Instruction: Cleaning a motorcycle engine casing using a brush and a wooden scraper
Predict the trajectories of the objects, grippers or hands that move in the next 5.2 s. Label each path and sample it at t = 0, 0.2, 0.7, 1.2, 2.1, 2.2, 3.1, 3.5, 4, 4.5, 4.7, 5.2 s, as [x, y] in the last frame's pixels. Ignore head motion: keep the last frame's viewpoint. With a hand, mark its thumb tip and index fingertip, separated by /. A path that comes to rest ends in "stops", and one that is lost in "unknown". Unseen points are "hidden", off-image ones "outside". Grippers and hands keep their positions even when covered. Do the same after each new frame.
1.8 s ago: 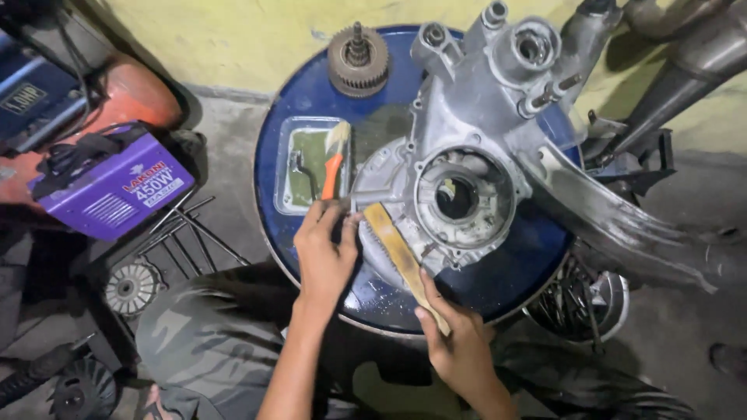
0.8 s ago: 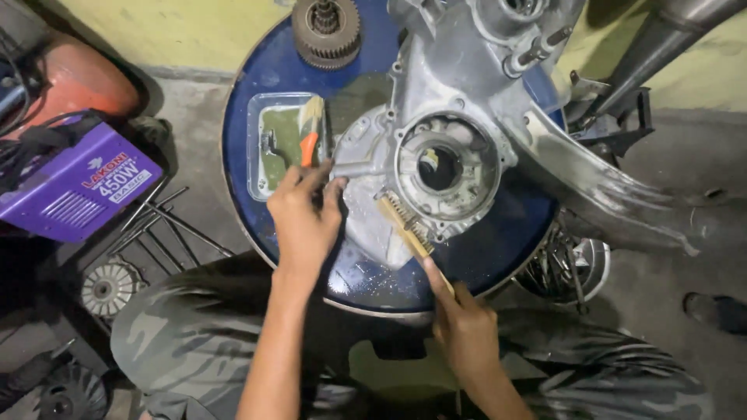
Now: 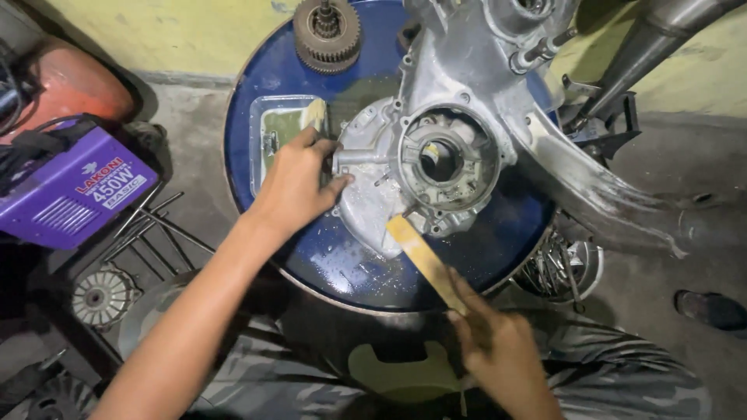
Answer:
wooden-handled wire brush: [428, 266] [418, 255] [429, 257] [438, 270] [381, 227] [388, 233] [411, 238] [439, 261] [477, 207] [447, 184] [444, 174] [440, 173]
left hand: [349, 182]/[338, 149] [364, 214]/[333, 138] [387, 232]/[336, 142] [366, 231]/[356, 141] [322, 171]/[358, 152] [336, 179]/[352, 151] [322, 167]/[347, 139] [331, 161]/[342, 139] [429, 207]/[409, 112] [430, 205]/[417, 102] [435, 206]/[423, 101] [432, 207]/[422, 94]
right hand: [451, 320]/[450, 271] [437, 314]/[442, 262] [452, 302]/[453, 264] [460, 316]/[462, 275] [402, 266]/[398, 226] [413, 277]/[406, 233] [434, 276]/[427, 235] [465, 303]/[468, 263] [502, 266]/[507, 223] [474, 246]/[470, 200] [462, 231]/[462, 187] [447, 235]/[455, 184]

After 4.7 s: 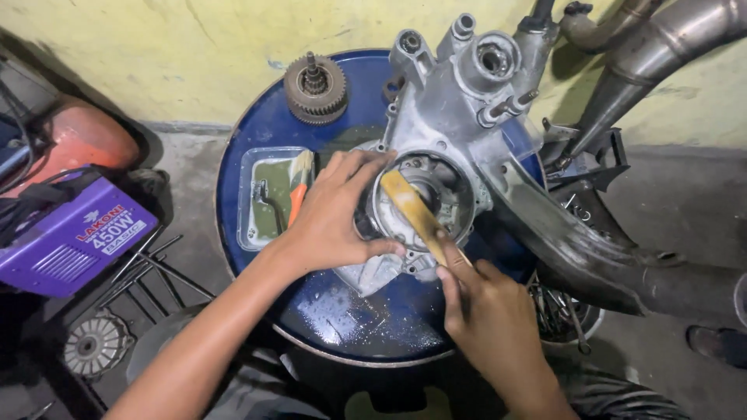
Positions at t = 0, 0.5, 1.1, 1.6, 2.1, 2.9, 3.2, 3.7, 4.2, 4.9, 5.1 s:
wooden-handled wire brush: [421, 222] [418, 220] [433, 201] [465, 212] [481, 238] [482, 251] [480, 250] [331, 284] [278, 194] [583, 256] [568, 266]
left hand: [411, 255]/[395, 155] [409, 255]/[395, 147] [408, 256]/[396, 146] [409, 254]/[398, 149] [426, 262]/[410, 253] [412, 263]/[399, 253] [412, 263]/[399, 256] [241, 230]/[234, 206] [254, 247]/[247, 227] [282, 250]/[278, 209] [348, 264]/[342, 226]
right hand: [442, 277]/[439, 234] [428, 281]/[433, 230] [441, 241]/[440, 187] [473, 263]/[474, 215] [504, 289]/[492, 237] [496, 307]/[503, 268] [489, 310]/[496, 267] [356, 325]/[342, 279] [287, 230]/[291, 221] [589, 334]/[602, 289] [569, 334]/[581, 281]

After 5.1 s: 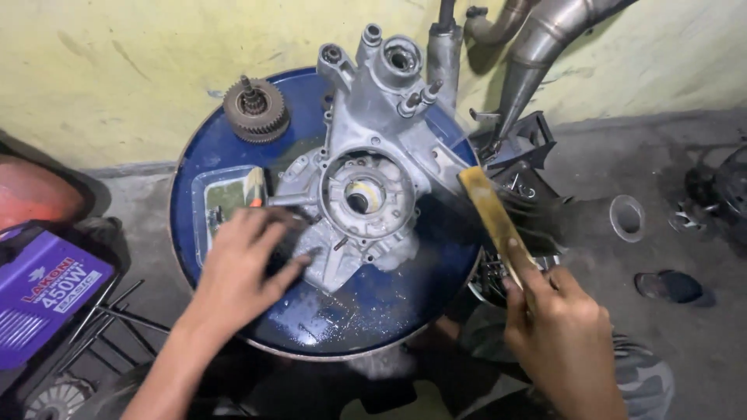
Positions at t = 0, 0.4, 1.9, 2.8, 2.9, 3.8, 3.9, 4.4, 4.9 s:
wooden-handled wire brush: [498, 226] [483, 217] [494, 164] [499, 161] [499, 173] [450, 139] [446, 132] [424, 116] [444, 106]
silver engine casing: [372, 156] [372, 156] [367, 185] [365, 182] [363, 176] [349, 191] [351, 188] [353, 198] [352, 197]
left hand: [307, 259]/[296, 224] [321, 98]/[317, 68] [285, 123]/[272, 98] [275, 127]/[276, 109] [285, 115]/[285, 97] [250, 160]/[244, 136] [250, 168]/[240, 143] [255, 215]/[235, 187] [253, 237]/[236, 203]
right hand: [510, 286]/[510, 236] [502, 264]/[502, 233] [526, 199]/[520, 170] [534, 189]/[526, 164] [544, 206]/[526, 175] [506, 158]/[483, 131] [501, 148]/[482, 122] [475, 117]/[456, 97] [491, 120]/[476, 95]

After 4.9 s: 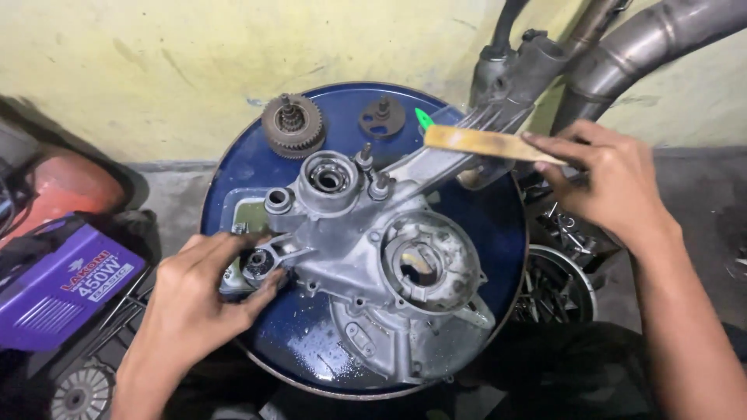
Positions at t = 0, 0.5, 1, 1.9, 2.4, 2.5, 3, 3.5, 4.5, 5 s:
wooden-handled wire brush: [493, 145] [500, 169] [486, 178] [546, 175] [551, 218] [557, 229] [559, 212] [491, 225] [238, 251] [239, 258]
silver engine casing: [385, 239] [392, 232] [379, 217] [370, 203] [378, 199] [384, 194] [396, 184] [379, 192] stops
orange-handled paintbrush: [281, 248] [281, 248] [281, 248] [281, 248] [281, 248] [281, 248] [281, 248] [281, 248] [262, 224] [203, 238]
black metal lever: hidden hidden hidden [238, 246] [238, 246] [238, 246] [238, 246] [230, 248] [216, 253] [214, 260]
left hand: [279, 276]/[265, 240] [284, 272]/[265, 248] [272, 214]/[272, 186] [335, 284]/[313, 238] [337, 302]/[325, 247] [334, 298]/[320, 244] [363, 339]/[329, 249] [238, 256]/[221, 223] [241, 258]/[226, 262] [228, 261]/[218, 269]
right hand: [544, 166]/[531, 138] [537, 198]/[527, 162] [541, 199]/[533, 161] [605, 198]/[598, 160] [614, 248]/[608, 199] [626, 252]/[605, 212] [613, 233]/[607, 200] [501, 281]/[464, 223] [278, 277]/[255, 265] [220, 239]/[203, 228]

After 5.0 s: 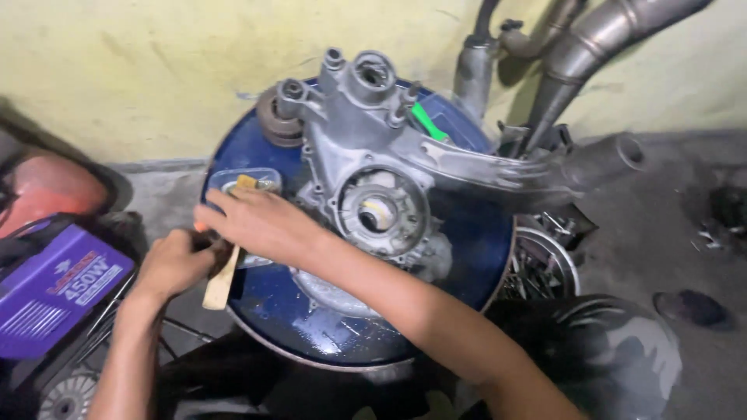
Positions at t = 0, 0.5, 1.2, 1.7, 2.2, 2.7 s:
orange-handled paintbrush: [205, 222] [311, 145] [536, 130] [549, 206] [530, 243] [546, 255]
black metal lever: [214, 249] [226, 232] [227, 245] stops
left hand: [227, 248]/[217, 258] [231, 239]/[223, 235] [393, 258]/[367, 245] [378, 263]/[361, 259] [375, 264]/[366, 260] [379, 263]/[369, 253]
right hand: [221, 224]/[205, 212] [308, 160]/[296, 144] [529, 138]/[545, 122] [567, 229]/[551, 189] [524, 246]/[522, 225] [552, 242]/[538, 234]

